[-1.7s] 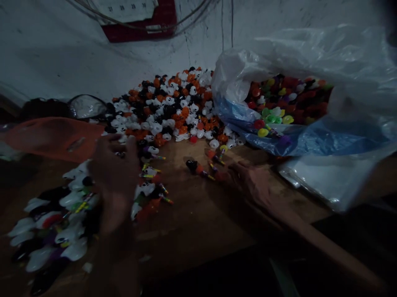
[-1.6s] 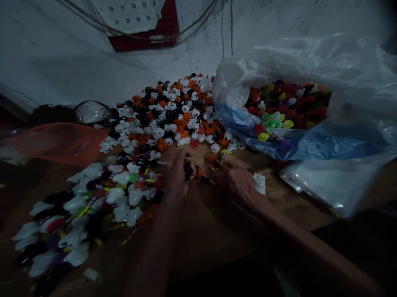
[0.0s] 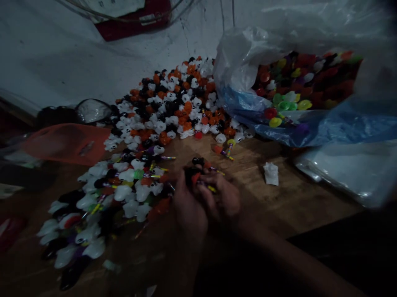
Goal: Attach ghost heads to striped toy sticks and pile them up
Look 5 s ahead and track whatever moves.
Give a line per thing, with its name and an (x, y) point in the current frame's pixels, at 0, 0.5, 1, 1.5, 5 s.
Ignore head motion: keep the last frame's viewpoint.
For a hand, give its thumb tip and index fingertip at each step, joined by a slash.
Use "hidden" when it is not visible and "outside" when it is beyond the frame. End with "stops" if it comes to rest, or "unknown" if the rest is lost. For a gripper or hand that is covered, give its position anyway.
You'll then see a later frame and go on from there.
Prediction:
black ghost head: (190, 176) (196, 186) (205, 186) (172, 185) hidden
striped stick with orange collar: (200, 181) (208, 189) (214, 190) (185, 191) hidden
left hand: (187, 169)/(196, 167) (190, 168)/(203, 181) (194, 173)/(209, 181) (163, 172)/(172, 177) (168, 165)/(172, 151)
right hand: (201, 187)/(198, 181) (215, 195)/(210, 188) (217, 197)/(217, 197) (202, 194)/(202, 200) unknown

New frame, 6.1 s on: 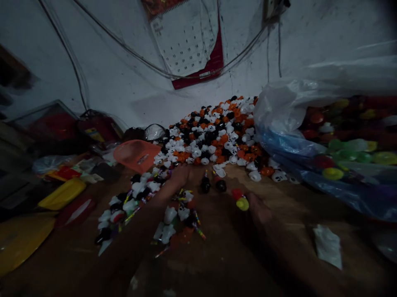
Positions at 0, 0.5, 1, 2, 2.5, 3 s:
striped stick with red collar: (237, 195) (237, 192) (238, 188) (251, 207) (262, 223) (249, 247)
striped stick with yellow collar: (243, 204) (246, 201) (250, 197) (267, 216) (281, 233) (270, 264)
orange pumpkin head: hidden hidden (201, 183) (239, 235) (251, 245) (237, 224)
left hand: (187, 173)/(190, 170) (202, 164)/(200, 157) (203, 176)/(207, 175) (240, 209)/(245, 226) (249, 216)/(251, 235) (237, 207)/(241, 224)

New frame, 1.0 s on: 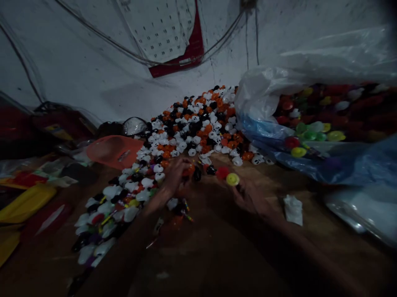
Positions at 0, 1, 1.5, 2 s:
striped stick with red collar: (222, 173) (233, 188) (242, 199) (232, 222)
striped stick with yellow collar: (233, 180) (246, 194) (257, 205) (249, 232)
orange pumpkin head: (187, 172) (223, 212) (232, 218) (222, 204)
left hand: (189, 165)/(192, 164) (224, 190)/(228, 205) (231, 195)/(233, 211) (222, 189)/(225, 204)

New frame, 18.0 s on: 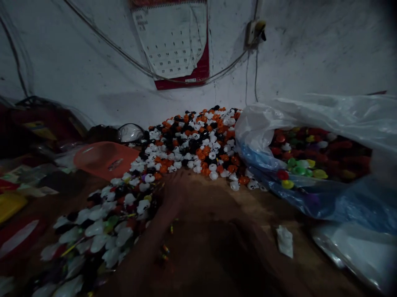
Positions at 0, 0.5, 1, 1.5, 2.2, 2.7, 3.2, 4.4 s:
orange pumpkin head: hidden (205, 174) (196, 175) (205, 189) (222, 210) (226, 227) hidden hidden
white skull head: hidden (213, 175) (194, 186) (205, 203) hidden hidden hidden hidden
striped stick with green collar: hidden hidden hidden (249, 186) (231, 210) (233, 229) (235, 229) (239, 235)
left hand: (189, 181)/(191, 174) (208, 175)/(206, 170) (195, 169)/(198, 179) (205, 183)/(215, 182) (222, 196)/(219, 215) (226, 218)/(227, 231) unknown
right hand: (235, 228)/(230, 230) (298, 202)/(297, 212) (283, 161)/(285, 163) (258, 183)/(261, 181) (239, 216)/(235, 216) (238, 233)/(235, 235) (243, 233)/(233, 226) (239, 230)/(250, 247)

